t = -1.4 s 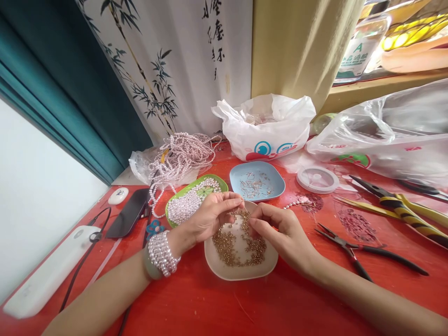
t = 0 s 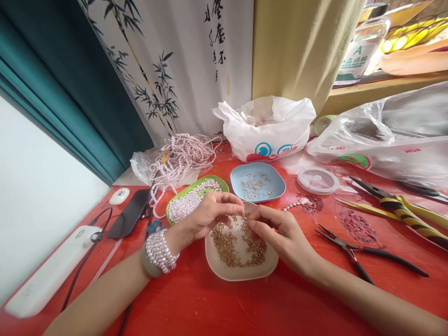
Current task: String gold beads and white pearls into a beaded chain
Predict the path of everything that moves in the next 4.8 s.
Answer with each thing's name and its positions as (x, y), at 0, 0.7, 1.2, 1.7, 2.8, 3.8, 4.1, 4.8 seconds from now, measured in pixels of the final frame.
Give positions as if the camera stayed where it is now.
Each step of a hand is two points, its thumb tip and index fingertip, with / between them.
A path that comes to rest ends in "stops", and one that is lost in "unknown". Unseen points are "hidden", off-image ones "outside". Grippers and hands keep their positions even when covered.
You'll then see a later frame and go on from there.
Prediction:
white pearl: hidden hidden (224, 190) (243, 199) (245, 209) hidden hidden hidden
left hand: (244, 210)/(242, 209) (211, 189)/(213, 190) (225, 192)/(227, 192) (241, 201)/(243, 200) (245, 206)/(246, 207) (235, 192)/(237, 193) (242, 215)/(247, 219) (250, 238)/(253, 238)
right hand: (251, 222)/(254, 235) (246, 213)/(250, 226) (246, 215)/(250, 229) (249, 214)/(255, 232) (248, 211)/(245, 218) (246, 209)/(250, 220) (251, 202)/(250, 210) (250, 204)/(249, 213)

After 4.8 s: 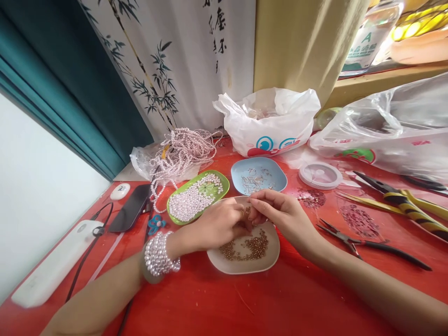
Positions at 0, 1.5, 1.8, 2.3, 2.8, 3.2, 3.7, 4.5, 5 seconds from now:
white pearl: hidden hidden hidden hidden hidden hidden (218, 186) (241, 197) (241, 197)
left hand: (251, 232)/(254, 233) (247, 202)/(248, 203) (247, 200)/(248, 200) (245, 201)/(247, 201) (231, 185)/(236, 182) (218, 192)/(222, 191) (218, 186)/(220, 187) (243, 200)/(240, 196) (243, 200)/(240, 195)
right hand: (251, 199)/(250, 207) (257, 217)/(258, 226) (257, 215)/(258, 224) (258, 216)/(257, 224) (251, 206)/(251, 217) (250, 206)/(249, 216) (249, 206)/(249, 218) (250, 212)/(256, 226) (253, 214)/(257, 226)

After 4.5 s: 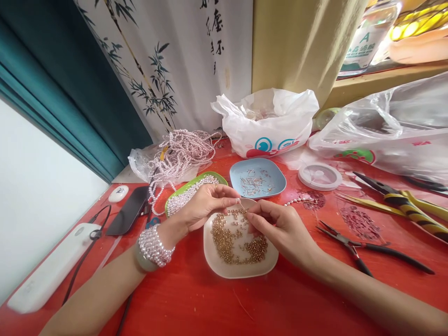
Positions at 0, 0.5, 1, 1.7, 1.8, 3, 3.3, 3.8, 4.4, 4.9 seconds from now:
pearl and gold bead strand on clear thread: (298, 200) (298, 199) (298, 199) (297, 199) (297, 199) (295, 214) (315, 210) (325, 208) (273, 219) (231, 213)
left hand: (241, 203)/(238, 198) (241, 203)/(238, 198) (241, 204)/(238, 199) (242, 204)/(239, 200) (243, 206)/(240, 201) (268, 179)/(267, 174) (309, 181)/(300, 181) (343, 184)/(322, 187) (251, 166)/(242, 169) (208, 169)/(203, 169)
right hand: (248, 214)/(254, 229) (252, 216)/(255, 229) (253, 218)/(253, 227) (252, 217)/(252, 226) (252, 217)/(252, 228) (267, 176)/(264, 187) (301, 145)/(300, 159) (359, 115)/(328, 130) (297, 222)/(271, 236) (258, 248)/(252, 236)

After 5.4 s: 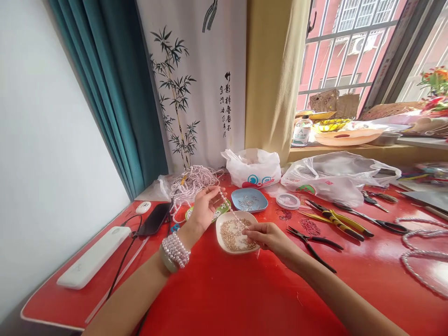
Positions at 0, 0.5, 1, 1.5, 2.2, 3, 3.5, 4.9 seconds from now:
pearl and gold bead strand on clear thread: (232, 211) (232, 227) (246, 232) (248, 234) stops
left hand: (220, 189)/(218, 189) (224, 203)/(221, 198) (251, 228)/(252, 225) (250, 227)/(252, 228) (250, 229)/(253, 230) stops
right hand: (243, 231)/(246, 241) (249, 227)/(254, 241) (251, 226)/(255, 241) (258, 230)/(246, 233) (259, 236)/(248, 237) (253, 232)/(249, 229) (255, 231)/(253, 231) (256, 231)/(256, 236)

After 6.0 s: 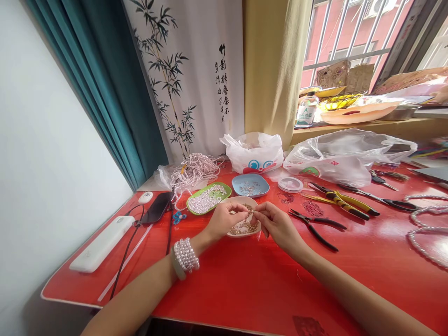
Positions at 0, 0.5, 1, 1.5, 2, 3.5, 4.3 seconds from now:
left hand: (247, 214)/(250, 215) (245, 218)/(247, 218) (242, 220)/(246, 223) (242, 223)/(245, 226) unknown
right hand: (254, 211)/(255, 215) (259, 208)/(258, 212) (271, 205)/(269, 208) (281, 201)/(281, 199) (253, 218)/(246, 218) (296, 177)/(294, 180) (260, 215)/(257, 219)

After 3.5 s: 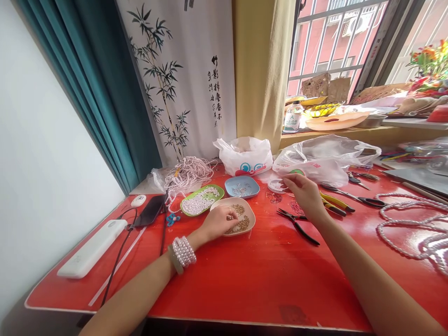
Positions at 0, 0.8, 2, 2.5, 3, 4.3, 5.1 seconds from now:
pearl and gold bead strand on clear thread: (242, 215) (241, 211) (259, 303) (259, 312) (258, 312) stops
left hand: (237, 221)/(240, 224) (231, 200)/(233, 200) (236, 205)/(237, 204) (236, 204)/(238, 205) (236, 221)/(238, 221) (226, 231)/(230, 229) (237, 210)/(234, 212)
right hand: (282, 178)/(280, 181) (250, 214)/(247, 218) (248, 207)/(243, 207) (249, 217)/(249, 220) (250, 209)/(254, 216) (249, 211)/(253, 216) (248, 217)/(249, 221)

